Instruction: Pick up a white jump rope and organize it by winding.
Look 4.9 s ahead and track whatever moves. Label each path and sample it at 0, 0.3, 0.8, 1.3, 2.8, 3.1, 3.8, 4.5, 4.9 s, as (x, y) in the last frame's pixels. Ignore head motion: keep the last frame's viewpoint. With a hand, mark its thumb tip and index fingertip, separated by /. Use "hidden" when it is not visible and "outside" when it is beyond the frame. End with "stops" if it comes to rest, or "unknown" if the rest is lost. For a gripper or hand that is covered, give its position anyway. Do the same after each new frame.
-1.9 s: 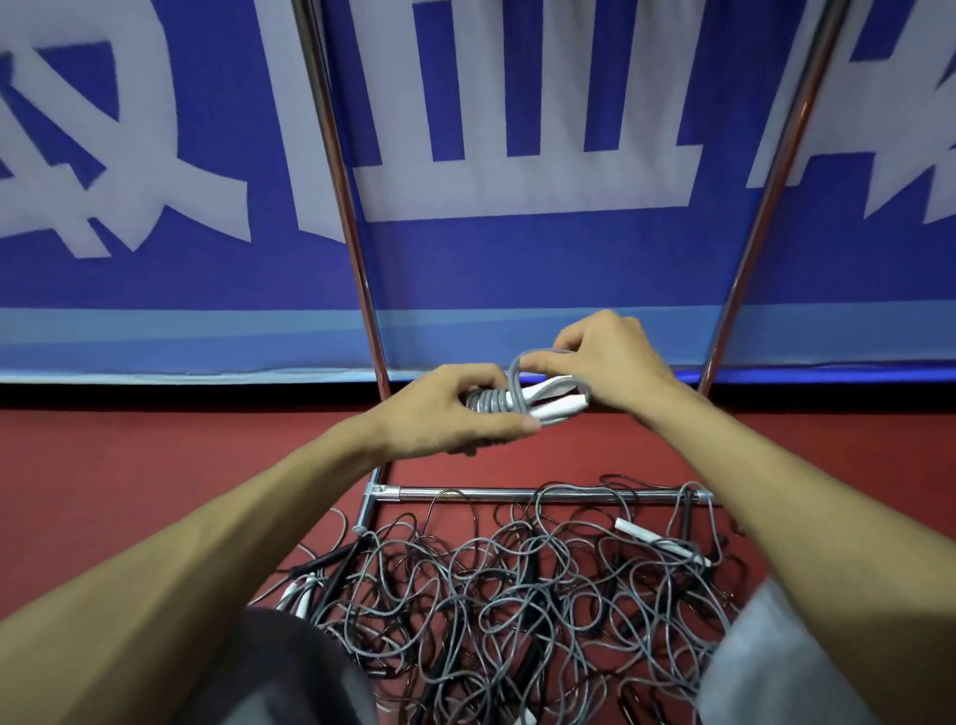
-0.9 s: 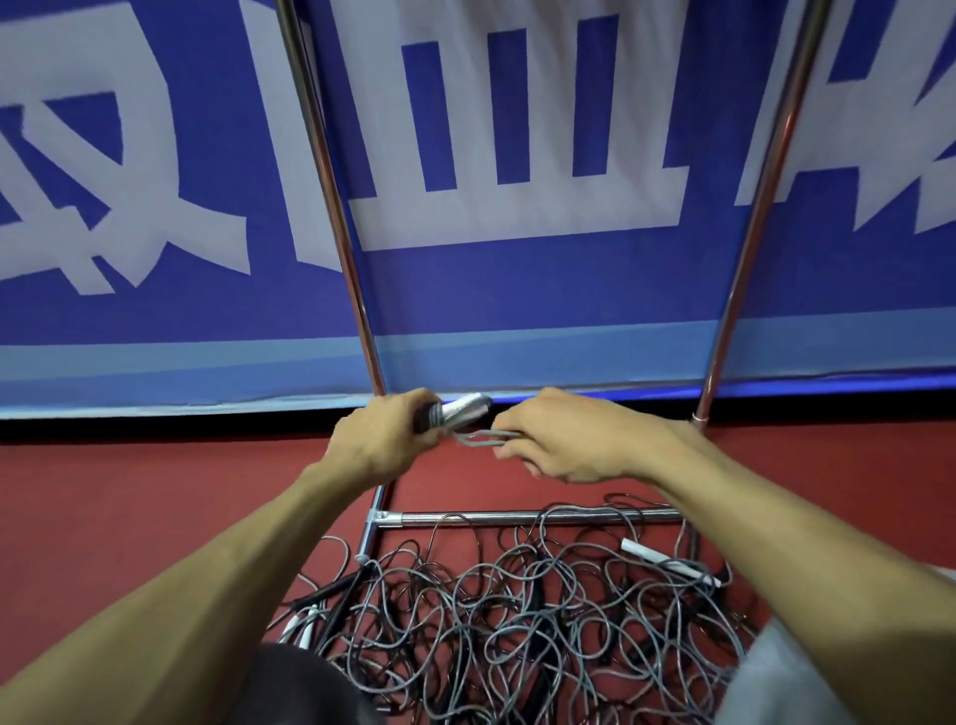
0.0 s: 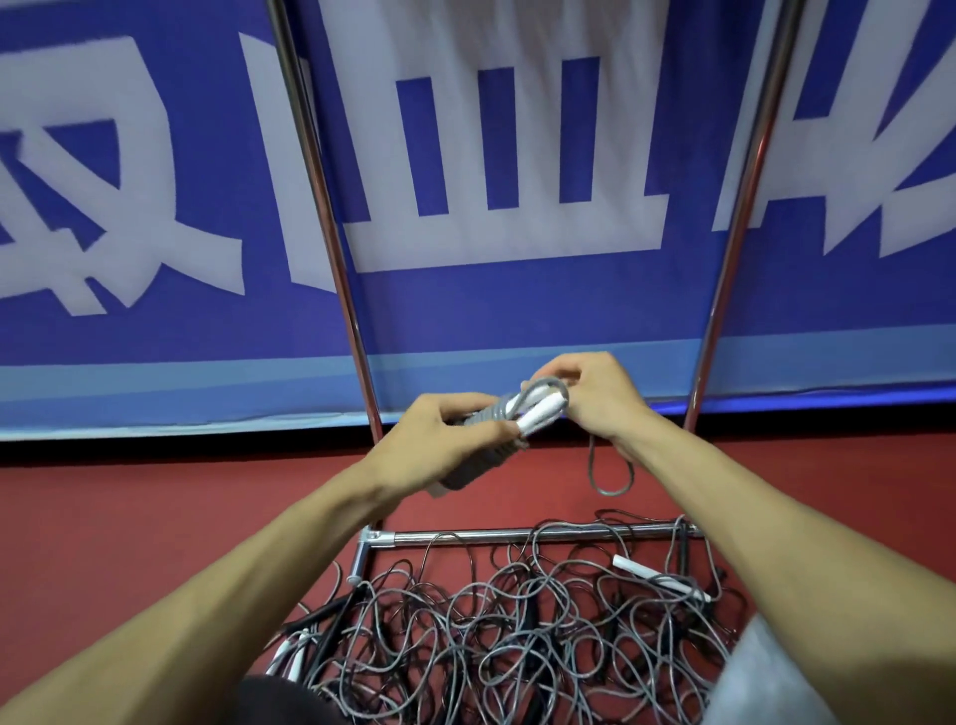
white-handled gray jump rope: (500, 429) (428, 404) (423, 408) (486, 491) (475, 447) (465, 433) (466, 444) (505, 402) (493, 432)
left hand: (524, 428)/(523, 434) (443, 373)/(460, 358) (437, 415)/(428, 395) (493, 511)/(503, 497) (499, 400)/(508, 406) (480, 378)/(492, 389) (474, 394)/(490, 402) (510, 400)/(507, 341) (500, 437)/(502, 400)
right hand: (525, 394)/(530, 392) (491, 390)/(490, 427) (496, 442)/(503, 461) (491, 417)/(495, 441) (529, 354)/(543, 351) (543, 340)/(526, 343) (513, 360)/(521, 335) (505, 382)/(538, 351) (511, 406)/(528, 423)

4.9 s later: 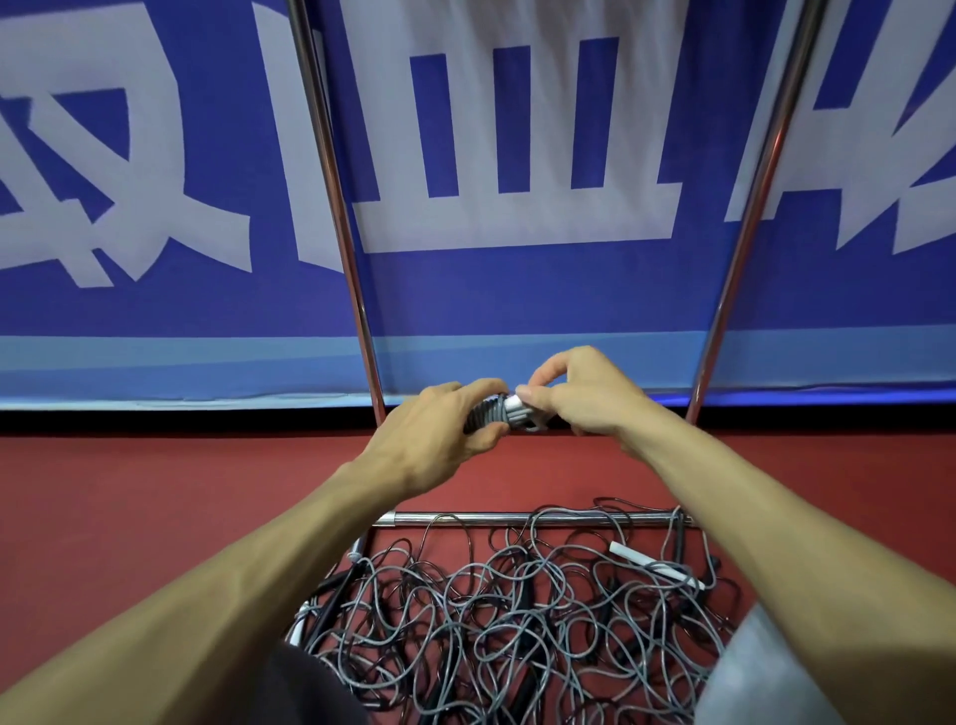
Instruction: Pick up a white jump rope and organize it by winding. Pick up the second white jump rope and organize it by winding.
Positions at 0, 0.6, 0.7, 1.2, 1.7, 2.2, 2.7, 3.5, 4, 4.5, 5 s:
white-handled gray jump rope: (499, 413) (505, 432) (531, 398) (661, 128) outside outside outside hidden hidden hidden hidden
white-handled gray jump rope: (653, 565) (653, 565) (653, 565) (653, 565) (653, 565) (653, 565) (653, 565) (653, 565) (638, 560) (538, 443) (496, 342)
left hand: (505, 419)/(508, 382) (497, 384)/(524, 367) (485, 308)/(506, 295) outside outside outside outside (600, 488)/(611, 495) (566, 533)/(583, 536) (508, 414)/(500, 399) (466, 338)/(477, 369)
right hand: (517, 389)/(533, 405) (532, 266)/(533, 296) (526, 231)/(528, 259) outside outside outside (806, 36)/(768, 37) (661, 486)/(646, 497) (636, 556)/(642, 555) (538, 463)/(540, 447) (495, 358)/(499, 318)

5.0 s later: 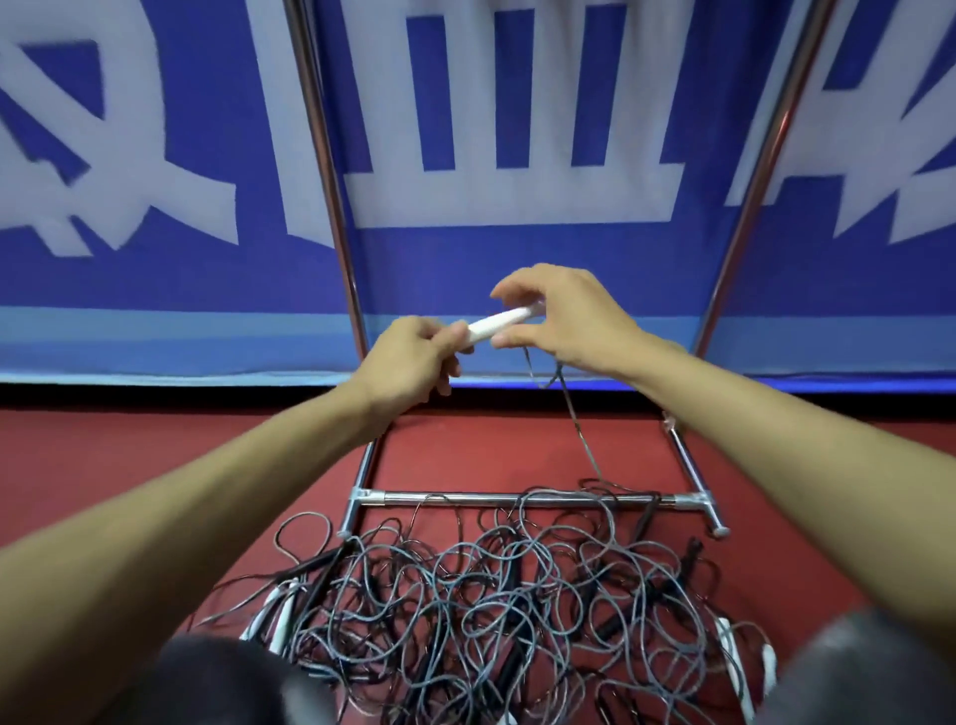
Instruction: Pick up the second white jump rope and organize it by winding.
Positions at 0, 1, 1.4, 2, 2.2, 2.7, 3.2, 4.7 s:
white-handled gray jump rope: (493, 324) (452, 315) (444, 362) (475, 357) (449, 344) (400, 346) (475, 384) (471, 383)
left hand: (462, 319)/(473, 352) (467, 327)/(447, 344) (470, 363)/(477, 378) (506, 346)/(515, 363) (475, 324)/(484, 338) (416, 326)/(428, 335) (507, 377)/(515, 394) (502, 390)/(513, 388)
right hand: (491, 341)/(496, 300) (524, 408)/(529, 406) (538, 326)/(541, 325) (546, 287)/(540, 291) (517, 342)/(508, 348) (494, 393)/(486, 390) (565, 312)/(565, 313) (564, 296)/(553, 299)

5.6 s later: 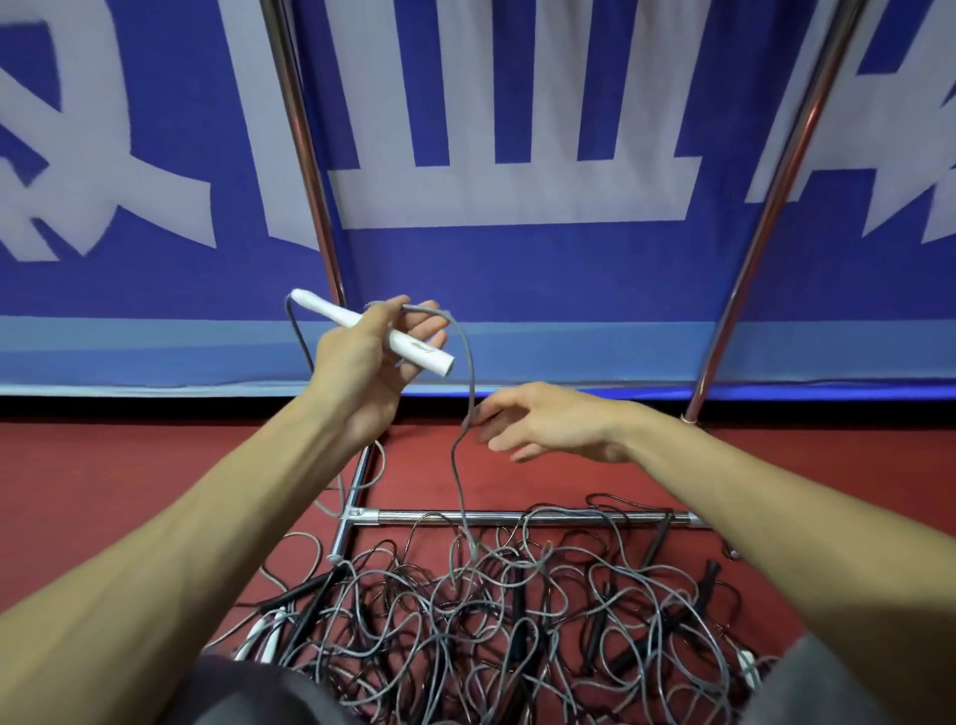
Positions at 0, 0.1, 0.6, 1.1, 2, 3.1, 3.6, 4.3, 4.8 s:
white-handled gray jump rope: (379, 333) (372, 333) (370, 342) (477, 410) (427, 356) (414, 417) (477, 428) (459, 395) (375, 348)
left hand: (406, 302)/(415, 307) (400, 300)/(411, 304) (399, 311)/(407, 314) (523, 411)/(532, 419) (466, 335)/(471, 348) (440, 412)/(447, 421) (509, 440)/(523, 439) (499, 374)/(500, 386) (387, 299)/(394, 306)
right hand: (491, 444)/(466, 432) (473, 453)/(460, 445) (508, 381)/(500, 385) (550, 310)/(545, 311) (535, 411)/(516, 412) (579, 315)/(580, 336) (575, 293)/(574, 306) (562, 303)/(559, 316) (511, 449)/(502, 447)

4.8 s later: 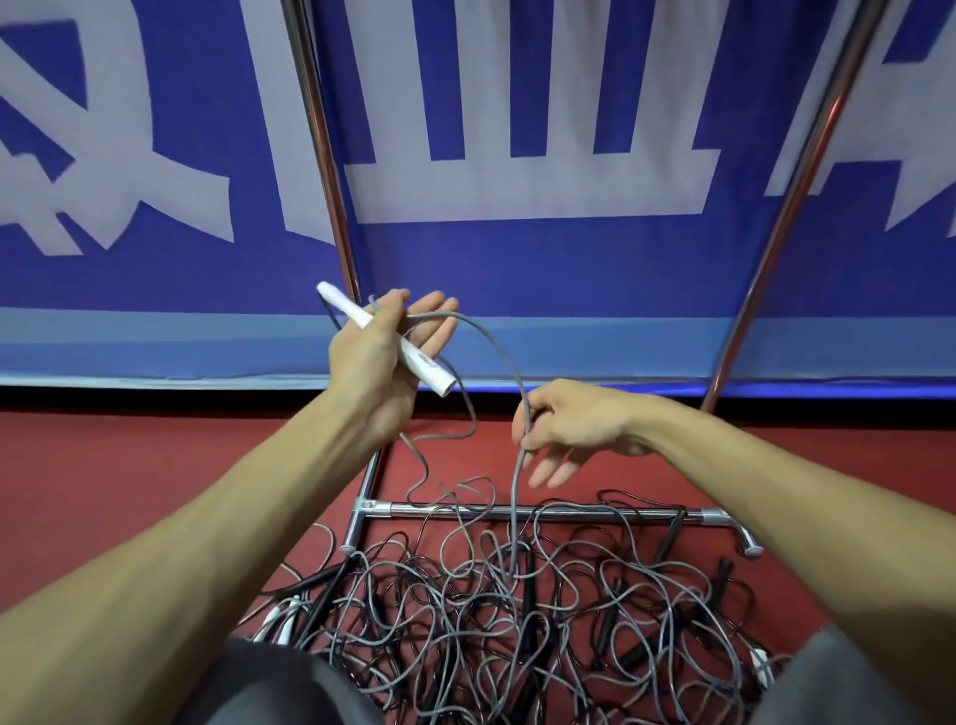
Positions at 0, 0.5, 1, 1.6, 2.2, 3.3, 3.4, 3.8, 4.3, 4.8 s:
white-handled gray jump rope: (391, 339) (480, 417) (451, 361) (405, 368) (486, 418) (434, 367) (446, 395) (487, 412) (424, 363) (477, 416)
left hand: (404, 291)/(410, 297) (514, 415)/(525, 415) (491, 330)/(489, 334) (413, 322)/(427, 330) (527, 422)/(546, 408) (459, 327)/(462, 332) (482, 364)/(484, 370) (530, 411)/(535, 412) (448, 322)/(451, 331) (506, 415)/(499, 428)
right hand: (525, 441)/(516, 439) (582, 314)/(576, 296) (557, 357)/(549, 334) (515, 409)/(506, 412) (601, 299)/(595, 301) (532, 374)/(527, 365) (546, 342)/(544, 330) (589, 303)/(586, 304) (503, 430)/(483, 428) (539, 345)/(529, 337)

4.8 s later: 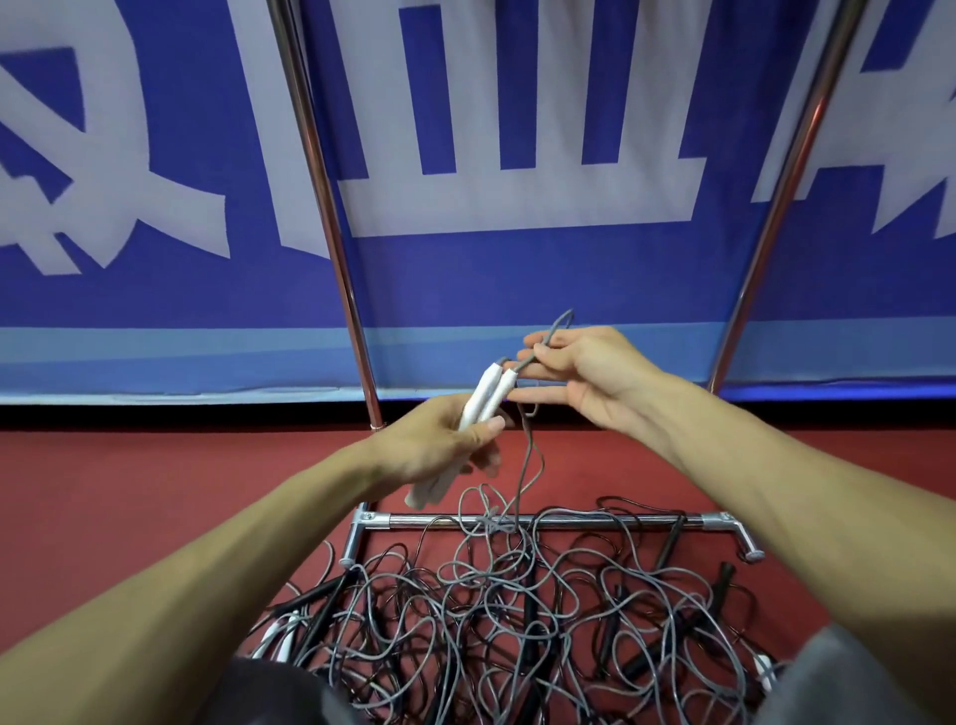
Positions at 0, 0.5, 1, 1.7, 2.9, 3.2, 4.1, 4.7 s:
white-handled gray jump rope: (471, 426) (472, 384) (482, 405) (516, 382) (422, 311) (423, 338) (515, 403) (439, 408)
left hand: (499, 424)/(493, 437) (470, 392)/(449, 397) (483, 421)/(457, 426) (512, 426)/(501, 427) (450, 301)/(457, 330) (437, 347)/(411, 350) (484, 395)/(501, 443) (411, 395)/(409, 428)
right hand: (531, 354)/(520, 346) (510, 336)/(502, 386) (504, 352)/(520, 402) (557, 309)/(557, 339) (503, 447)/(499, 453) (531, 463)/(530, 472) (549, 342)/(541, 365) (482, 486)/(479, 477)

